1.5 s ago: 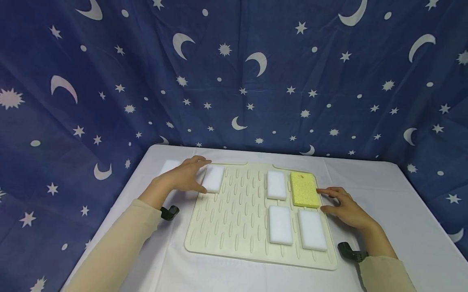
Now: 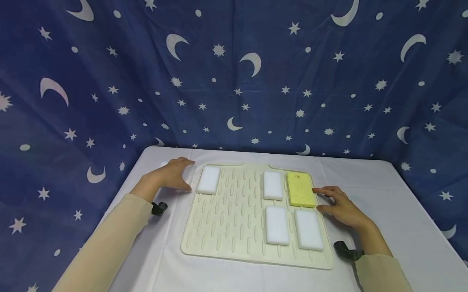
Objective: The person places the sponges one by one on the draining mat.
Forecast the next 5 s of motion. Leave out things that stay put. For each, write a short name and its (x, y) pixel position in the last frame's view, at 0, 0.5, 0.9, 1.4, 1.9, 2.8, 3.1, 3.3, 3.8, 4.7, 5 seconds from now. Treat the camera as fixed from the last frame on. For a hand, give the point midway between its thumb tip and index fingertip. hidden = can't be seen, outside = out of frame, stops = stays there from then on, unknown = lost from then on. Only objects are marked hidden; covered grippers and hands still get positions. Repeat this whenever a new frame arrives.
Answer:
white rectangular sponge: (183, 173) (183, 173) (182, 173) (183, 173) (182, 173) (184, 173) (184, 172) (186, 172) (190, 171) (205, 174) (210, 175)
left hand: (192, 176) (192, 176) (191, 176) (191, 176) (191, 176) (192, 176) (192, 175) (193, 174) (197, 173) (213, 175) (218, 176)

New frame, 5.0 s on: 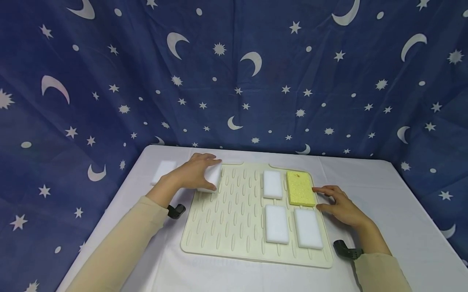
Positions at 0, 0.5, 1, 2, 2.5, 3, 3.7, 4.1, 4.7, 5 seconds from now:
white rectangular sponge: (210, 174) (218, 175) (225, 176) (237, 178) stops
left hand: (218, 175) (226, 175) (233, 177) (244, 180) (245, 181) (245, 182) (245, 182) (246, 182) (243, 179) (238, 178)

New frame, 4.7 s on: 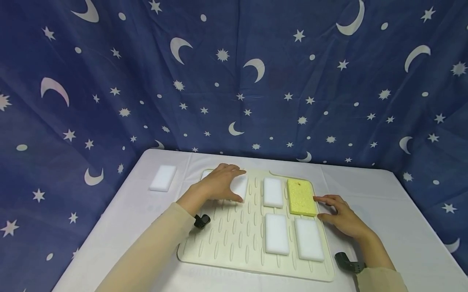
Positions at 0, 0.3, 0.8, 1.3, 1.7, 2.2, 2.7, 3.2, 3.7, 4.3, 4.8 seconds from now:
left hand: (244, 186) (239, 185) (228, 183) (217, 180) (208, 176) (191, 173) (180, 175) (177, 177) (175, 177) stops

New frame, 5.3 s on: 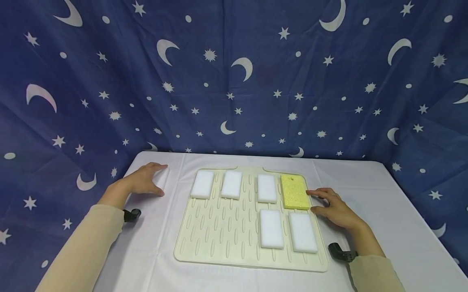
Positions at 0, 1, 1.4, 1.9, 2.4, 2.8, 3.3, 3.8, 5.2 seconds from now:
white rectangular sponge: (159, 178) (158, 181) (159, 181) (159, 180) (160, 180) (164, 181) (169, 183) (174, 184) (187, 191)

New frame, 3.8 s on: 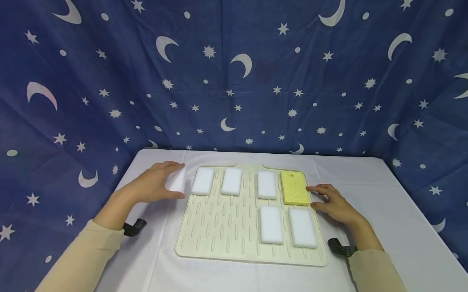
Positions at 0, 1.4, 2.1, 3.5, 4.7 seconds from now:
white rectangular sponge: (175, 181) (187, 187) hidden (208, 203) (214, 209)
left hand: (184, 180) (196, 187) unknown

